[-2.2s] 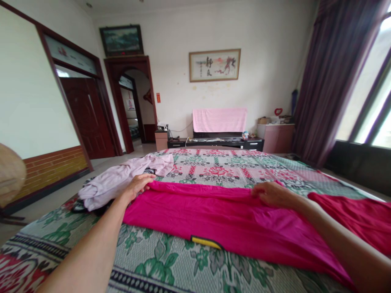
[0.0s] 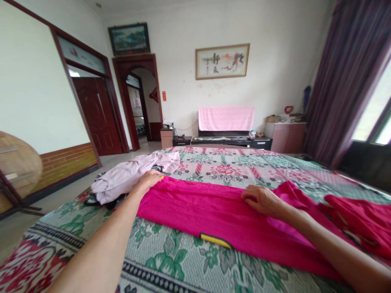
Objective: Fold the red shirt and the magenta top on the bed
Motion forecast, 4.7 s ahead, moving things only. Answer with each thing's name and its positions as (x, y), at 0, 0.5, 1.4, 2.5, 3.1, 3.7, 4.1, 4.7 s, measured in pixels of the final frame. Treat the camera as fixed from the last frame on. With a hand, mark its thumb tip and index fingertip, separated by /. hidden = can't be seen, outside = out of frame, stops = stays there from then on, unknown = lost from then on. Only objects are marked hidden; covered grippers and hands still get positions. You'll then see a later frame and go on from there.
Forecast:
magenta top: (220, 214) (220, 214) (220, 213) (219, 214) (219, 214) (217, 212) (216, 211) (213, 211)
left hand: (161, 179)/(161, 177) (161, 186)/(161, 183) (160, 175)/(163, 170) (172, 177)/(172, 174) (178, 184)/(173, 175) unknown
right hand: (249, 200)/(244, 203) (249, 200)/(245, 203) (249, 198)/(243, 200) (241, 201)/(234, 198) (239, 201)/(230, 198) (225, 215)/(219, 198) (244, 191)/(237, 186) (300, 202)/(295, 198)

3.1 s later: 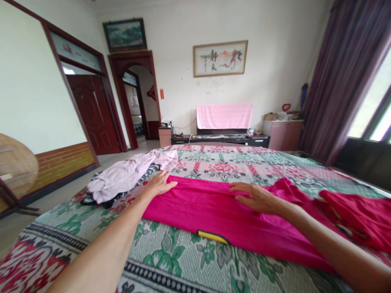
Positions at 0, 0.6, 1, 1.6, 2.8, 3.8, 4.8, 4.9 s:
magenta top: (217, 211) (214, 209) (214, 208) (210, 208) (213, 207) (212, 208) (209, 207) (210, 207)
right hand: (236, 198)/(228, 195) (222, 212)/(217, 195) (241, 187)/(234, 183) (296, 197)/(291, 193) (301, 184)/(295, 189) (300, 198)/(294, 188) (263, 192)/(258, 192) (262, 196)/(257, 195)

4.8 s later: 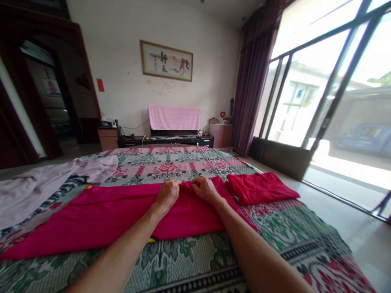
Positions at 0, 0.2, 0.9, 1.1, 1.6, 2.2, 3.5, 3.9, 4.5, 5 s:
magenta top: (148, 210) (148, 210) (147, 210) (148, 210) (147, 211) (147, 211) (148, 211) (148, 211) (148, 211) (161, 212)
left hand: (178, 186)/(182, 186) (177, 187)/(182, 187) (185, 196)/(191, 198) (183, 195)/(189, 196) (183, 191)/(187, 191) (181, 193)/(187, 189) (193, 199)/(194, 202) (193, 198)/(194, 203) (189, 197)/(191, 202) (169, 179)/(175, 173)
right hand: (194, 184)/(191, 185) (194, 188)/(190, 188) (213, 186)/(208, 183) (213, 185)/(208, 182) (194, 196)/(196, 197) (198, 193)/(196, 195) (218, 193)/(221, 196) (223, 193)/(223, 195) (209, 196)/(209, 198) (185, 188)/(183, 182)

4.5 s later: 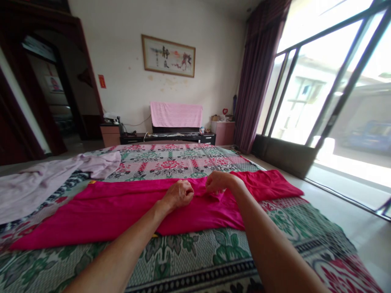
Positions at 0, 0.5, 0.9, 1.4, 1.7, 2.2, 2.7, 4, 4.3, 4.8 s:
magenta top: (151, 206) (163, 208) (164, 205) (163, 204) (162, 205) (162, 206) (167, 203) stops
left hand: (191, 193)/(193, 198) (171, 176)/(177, 169) (151, 184)/(148, 182) (108, 182)/(106, 183) (79, 192)/(72, 200) (83, 193)/(75, 201) (82, 192)/(78, 197) (110, 190)/(108, 192) (109, 196)/(111, 196) (85, 213)/(90, 201)
right hand: (211, 192)/(211, 194) (187, 184)/(185, 178) (182, 189)/(181, 182) (182, 190)/(181, 183) (182, 189)/(181, 183) (182, 190)/(181, 183) (179, 185)/(178, 178) (120, 177)/(113, 179) unknown

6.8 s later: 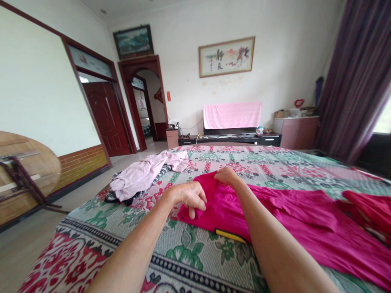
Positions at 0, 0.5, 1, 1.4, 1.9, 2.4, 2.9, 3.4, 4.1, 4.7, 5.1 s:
magenta top: (260, 216) (263, 218) (267, 219) (266, 218) (270, 219) (272, 219) (278, 221) stops
left hand: (201, 210)/(208, 210) (213, 212)/(219, 208) (226, 215)/(229, 210) (211, 189)/(211, 181) (219, 204)/(214, 188) (203, 192)/(203, 187) (194, 201)/(195, 198) (192, 225)/(199, 204) (184, 219)/(199, 205) (198, 206)/(196, 198) (196, 206)/(195, 197)

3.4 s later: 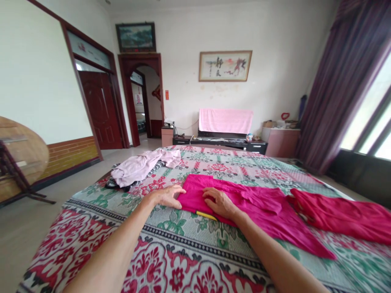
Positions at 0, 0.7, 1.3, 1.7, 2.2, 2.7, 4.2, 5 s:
magenta top: (243, 207) (243, 207) (243, 207) (243, 207) (243, 207) (243, 207) (238, 205) (236, 204)
left hand: (179, 208)/(186, 194) (173, 204)/(186, 195) (185, 195)/(184, 189) (184, 195)/(183, 189) (184, 195)/(184, 188) (184, 195)/(182, 186) (188, 182)/(185, 185) (190, 176)/(185, 182)
right hand: (208, 200)/(202, 200) (208, 200)/(202, 200) (208, 202)/(203, 201) (208, 202)/(203, 202) (210, 204)/(203, 201) (211, 204)/(204, 202) (212, 205)/(207, 205) (174, 207)/(179, 204)

